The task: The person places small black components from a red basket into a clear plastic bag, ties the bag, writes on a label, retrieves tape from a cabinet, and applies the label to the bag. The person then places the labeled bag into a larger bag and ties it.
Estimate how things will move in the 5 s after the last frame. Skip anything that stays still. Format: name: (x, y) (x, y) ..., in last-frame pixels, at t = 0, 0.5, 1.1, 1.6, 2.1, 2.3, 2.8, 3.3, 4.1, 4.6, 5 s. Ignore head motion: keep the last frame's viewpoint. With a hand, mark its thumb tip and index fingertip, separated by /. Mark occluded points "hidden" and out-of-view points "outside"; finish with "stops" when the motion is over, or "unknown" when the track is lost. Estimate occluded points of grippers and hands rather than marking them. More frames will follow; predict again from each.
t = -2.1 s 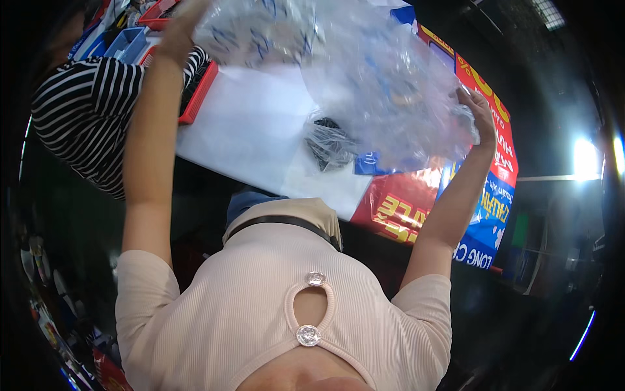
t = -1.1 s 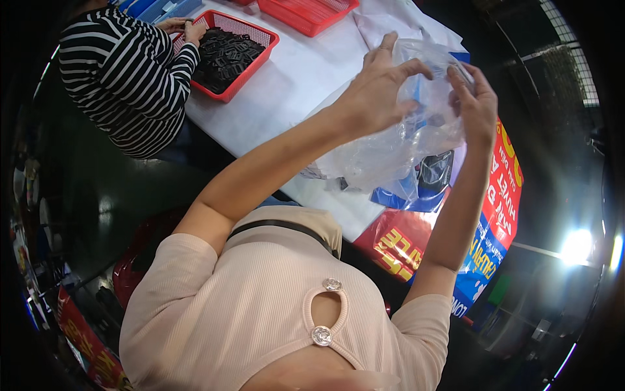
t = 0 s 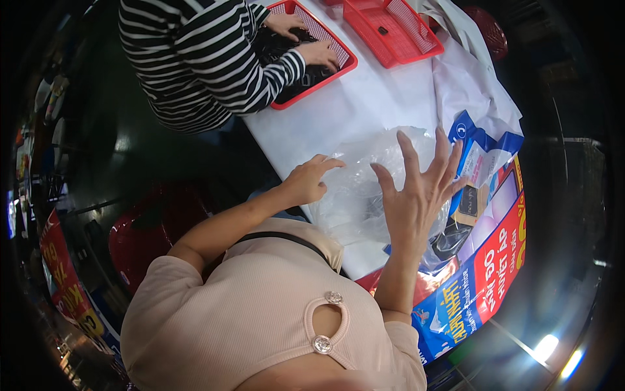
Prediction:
large clear plastic bag: (376, 186) (355, 175) (352, 168) (353, 167) (352, 166) (352, 167) (353, 167) (353, 166) (346, 164) (362, 161) (377, 160)
left hand: (323, 183)/(340, 163) (287, 156)/(295, 146) (288, 149)/(293, 147) (289, 147)/(293, 145) (290, 148)/(294, 147) (289, 148)/(292, 147) (289, 148)/(292, 147) (290, 148)/(293, 146) (291, 145)/(303, 133) (294, 148)/(301, 134) (313, 156)/(314, 134)
right hand: (388, 171)/(402, 141) (348, 188)/(364, 173) (358, 174)/(372, 158) stops

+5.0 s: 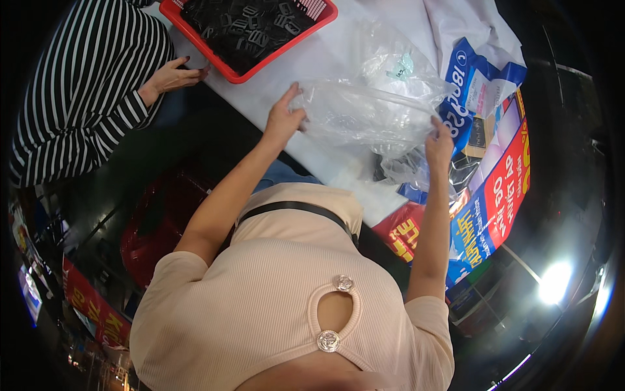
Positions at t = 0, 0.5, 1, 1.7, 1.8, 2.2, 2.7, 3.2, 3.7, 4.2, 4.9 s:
large clear plastic bag: (376, 103) (419, 90) (318, 59) (321, 69) (326, 72) (340, 87) (353, 87) (364, 93) (373, 98) (384, 104) (381, 90)
red plastic basket: (249, 24) (249, 24) (249, 24) (251, 29) (256, 27) (296, 20) (340, 10) (385, 11) (436, 35) (468, 153) outside
left hand: (303, 112)/(298, 85) (345, 135)/(353, 127) (219, 78)/(226, 77) (234, 85)/(234, 78) (236, 86)/(236, 78) (242, 81)/(234, 52) (258, 57)/(260, 9) (282, 46)/outside (325, 37)/(359, 3) (388, 77)/(423, 53) (299, 14)/outside
right hand: (431, 137)/(433, 115) (437, 27)/(427, 9) outside/(318, 4) (315, 4)/(308, 3) (321, 10)/(313, 5) (356, 45)/(349, 39) (387, 54)/(374, 37) (413, 64)/(404, 48) (429, 88)/(431, 58) (464, 127)/(477, 106) (431, 146)/(440, 107)

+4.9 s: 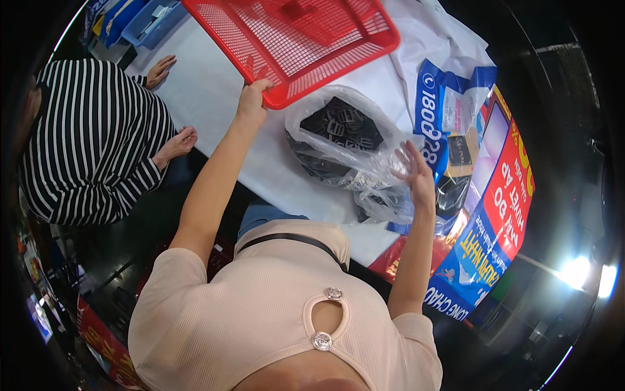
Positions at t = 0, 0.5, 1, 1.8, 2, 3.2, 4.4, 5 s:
large clear plastic bag: (344, 140) (337, 137) (352, 142) (401, 161) (408, 178) (379, 195) stops
red plastic basket: (293, 37) (240, 55) (271, 118) stops
small clear bag of black components: (381, 203) (381, 203) (381, 203) (381, 203) (381, 203) (379, 223) (382, 225) (367, 234)
left hand: (268, 86)/(267, 73) (239, 88)/(236, 91) (303, 73)/(298, 72) outside outside (383, 192)/(385, 189) (386, 207)/(385, 199) (390, 239)/(388, 231)
right hand: (403, 179)/(406, 140) (402, 182)/(403, 142) (430, 136)/(429, 106) (537, 151)/(540, 112) (508, 175)/(518, 142) (417, 211)/(410, 211) (417, 213)/(410, 210) (396, 231)/(401, 216)

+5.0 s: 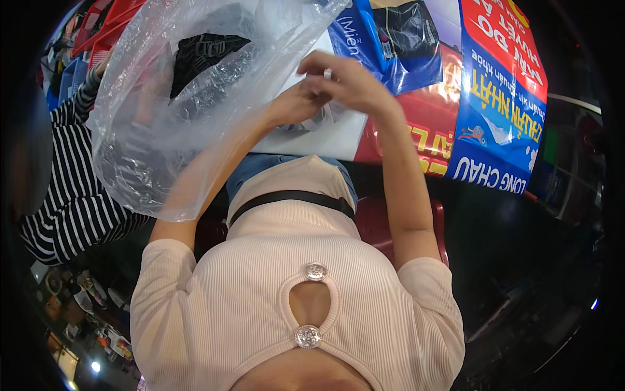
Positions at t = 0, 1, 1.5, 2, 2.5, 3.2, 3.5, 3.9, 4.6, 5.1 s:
small clear bag of black components: (308, 112) (299, 108) (318, 105) (320, 106) (328, 110) (335, 107) (334, 106) (325, 110) (317, 102) (325, 102)
left hand: (334, 102)/(337, 97) (315, 97)/(306, 90) (316, 84)/(303, 77) (313, 90)/(314, 81) (307, 117)/(305, 111) (329, 106)/(331, 98) (341, 91)/(343, 82) (329, 101)/(333, 86) (317, 91)/(308, 88) (320, 89)/(319, 78)
right hand: (316, 81)/(314, 63) (312, 102)/(313, 84) (318, 79)/(319, 84) (329, 68)/(333, 67) (357, 60)/(351, 63) (347, 72)/(347, 69) (340, 90)/(336, 82) (332, 74)/(326, 82) (332, 91)/(330, 92) (324, 99)/(327, 85)

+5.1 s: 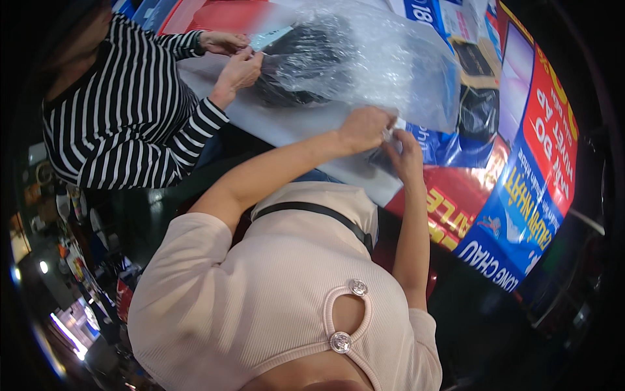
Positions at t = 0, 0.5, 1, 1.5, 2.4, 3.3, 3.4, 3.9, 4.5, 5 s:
dark red plastic chair: hidden hidden hidden hidden (180, 263) (191, 259) (193, 264) (216, 271) (132, 302) hidden
left hand: (385, 135)/(388, 125) (391, 138)/(396, 130) (390, 136)/(384, 130) (367, 150)/(363, 148) (290, 181)/(290, 177) (218, 300)/(206, 305) (221, 305)/(209, 309) (241, 326)/(242, 331) (113, 203)/(113, 199) (126, 233)/(128, 232)
right hand: (383, 145)/(391, 133) (401, 134)/(400, 132) (402, 134)/(403, 130) (390, 141)/(395, 139) (376, 155)/(374, 131) (193, 196)/(196, 195) (195, 195)/(199, 193) (164, 206)/(166, 205) (105, 201)/(106, 202) (92, 202)/(94, 202)

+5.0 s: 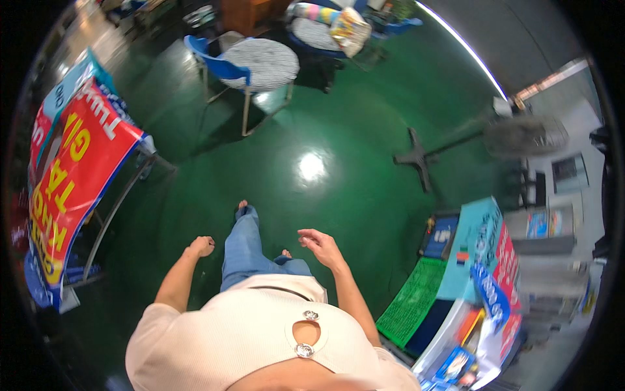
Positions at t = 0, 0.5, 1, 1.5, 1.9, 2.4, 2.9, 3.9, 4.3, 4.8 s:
left hand: (213, 244)/(214, 240) (172, 114)/(174, 110) (157, 65)/(160, 65) (189, 27)/(190, 24) (211, 20)/(204, 14) (209, 19)/(203, 13) (206, 13)/(206, 7) (207, 6)/(209, 6) (205, 11)/(210, 11) (208, 12)/(212, 12)
right hand: (305, 240)/(300, 233) (272, 136)/(271, 134) (200, 28)/(198, 28) (202, 16)/(206, 12) (204, 15)/(214, 8) (208, 16)/(204, 11) (210, 8)/(210, 1) (210, 12)/(215, 4) (206, 17)/(205, 10) (202, 14)/(212, 8)

